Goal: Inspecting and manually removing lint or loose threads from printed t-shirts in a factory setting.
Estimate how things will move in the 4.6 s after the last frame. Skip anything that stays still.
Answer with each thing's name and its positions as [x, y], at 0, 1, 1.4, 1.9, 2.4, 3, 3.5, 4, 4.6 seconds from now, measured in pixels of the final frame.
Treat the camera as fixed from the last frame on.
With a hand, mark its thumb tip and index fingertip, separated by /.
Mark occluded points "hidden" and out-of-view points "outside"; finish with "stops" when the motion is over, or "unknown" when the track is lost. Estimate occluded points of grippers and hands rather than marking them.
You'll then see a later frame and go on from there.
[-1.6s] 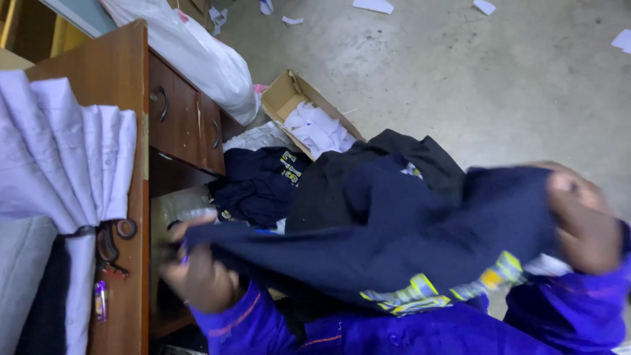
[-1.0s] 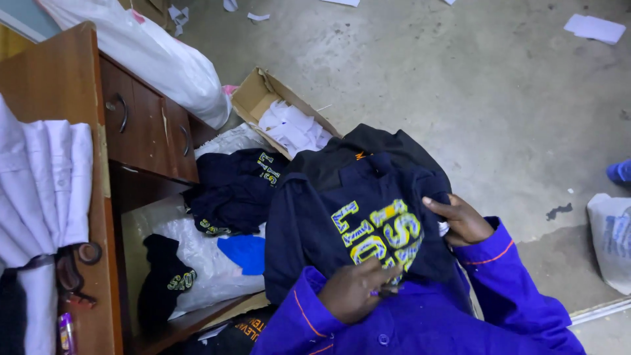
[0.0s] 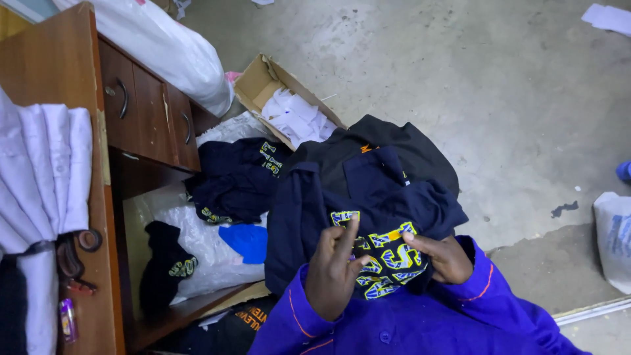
navy t-shirt with yellow-outlined letters: [365, 219] [371, 217] [374, 216] [376, 220] [381, 221] stops
purple thread snips: [350, 256] [345, 254] [340, 241] [334, 238] [345, 230] [346, 228] [349, 229] stops
left hand: [366, 255]/[351, 219] [361, 255]/[358, 233] [356, 246]/[366, 237] [357, 248]/[369, 241] [358, 242]/[374, 239] [360, 247]/[375, 243] [354, 242]/[376, 246] [356, 234]/[375, 242] [358, 238]/[373, 245]
right hand: [405, 238]/[390, 233] [412, 252]/[397, 232] [412, 247]/[388, 244] [412, 251]/[389, 250] [411, 255]/[389, 251] [412, 256]/[390, 255] [411, 257]/[390, 254] [406, 257]/[386, 243] [413, 264]/[398, 257]

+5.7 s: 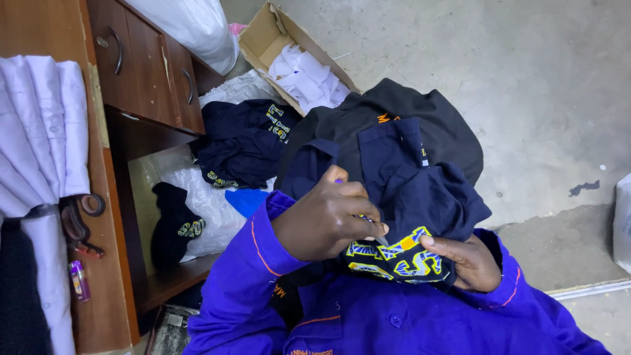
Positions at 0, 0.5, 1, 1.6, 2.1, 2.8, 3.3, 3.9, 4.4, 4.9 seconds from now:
purple thread snips: [363, 216] [361, 218] [359, 246] [359, 245] [360, 248] [361, 244] [366, 245] stops
left hand: [369, 222]/[382, 234] [368, 223]/[386, 234] [373, 246]/[379, 234] [371, 245]/[378, 234] [379, 247]/[381, 237] [379, 241]/[381, 238] [384, 246]/[385, 234] stops
right hand: [428, 266]/[422, 240] [430, 273]/[424, 239] [428, 271]/[427, 233] [426, 262]/[422, 232] [428, 240]/[409, 237] [428, 258]/[424, 238] [426, 244]/[416, 227] [426, 245]/[422, 227] [422, 246]/[422, 223] [423, 246]/[420, 221]

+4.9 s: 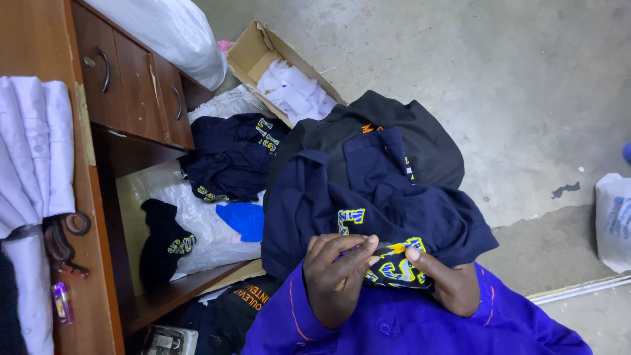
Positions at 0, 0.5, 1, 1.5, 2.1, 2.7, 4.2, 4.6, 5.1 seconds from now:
purple thread snips: [357, 250] [360, 252] [355, 250] [359, 253] [365, 254] [367, 254] [368, 255] [370, 254] [360, 248]
left hand: [374, 250]/[376, 239] [379, 249]/[380, 241] [375, 251]/[376, 239] [381, 254]/[381, 243] [382, 253]/[383, 247] [383, 252]/[385, 248] [386, 256]/[388, 249] [387, 259]/[387, 246] [375, 245]/[372, 226]
right hand: [409, 248]/[406, 225] [407, 251]/[401, 231] [423, 246]/[400, 251] [405, 279]/[416, 235] [416, 237]/[399, 218] [418, 243]/[410, 218] [410, 245]/[405, 222] [415, 244]/[409, 216] [421, 242]/[400, 218]

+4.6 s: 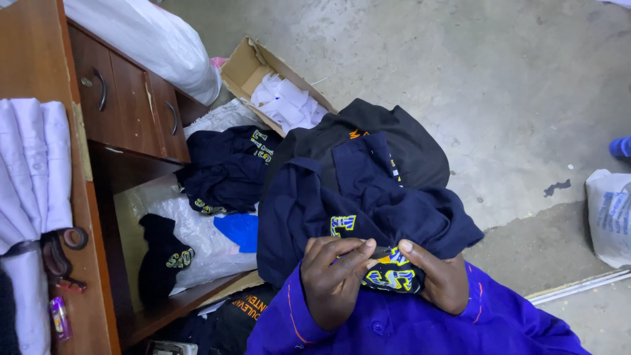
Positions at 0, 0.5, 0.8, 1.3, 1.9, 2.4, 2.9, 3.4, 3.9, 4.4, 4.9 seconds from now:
purple thread snips: [357, 253] [348, 248] [353, 236] [359, 253] [361, 254] [351, 249] [356, 246] [356, 246] [355, 248] [343, 248] [324, 236]
left hand: [374, 257]/[372, 245] [362, 245]/[358, 227] [363, 240]/[359, 224] [384, 260]/[380, 247] [380, 254]/[382, 251] [371, 251]/[367, 239] [371, 251]/[371, 243] [370, 252]/[371, 242] [369, 253]/[371, 244] [363, 251]/[361, 237] [355, 241]/[339, 204]
right hand: [402, 243]/[395, 216] [408, 242]/[389, 220] [399, 236]/[382, 214] [399, 226]/[391, 211] [400, 224]/[394, 211] [399, 234]/[388, 214] [399, 237]/[395, 215] [398, 238]/[394, 215] [398, 236]/[395, 213] [411, 248]/[403, 219] [409, 223]/[389, 210]

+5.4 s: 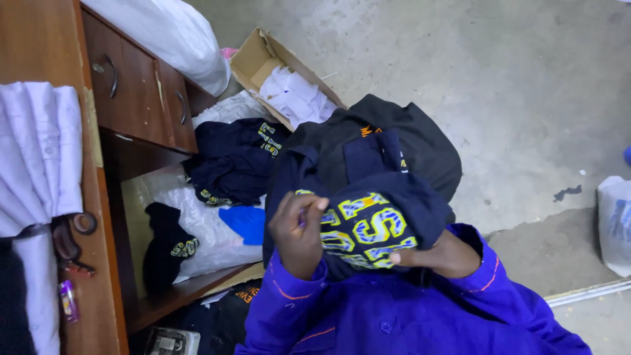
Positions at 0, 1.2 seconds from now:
purple thread snips: [304, 219] [352, 245]
left hand: [326, 200]/[323, 202] [372, 254]/[371, 234]
right hand: [386, 259]/[376, 236] [413, 231]/[386, 211]

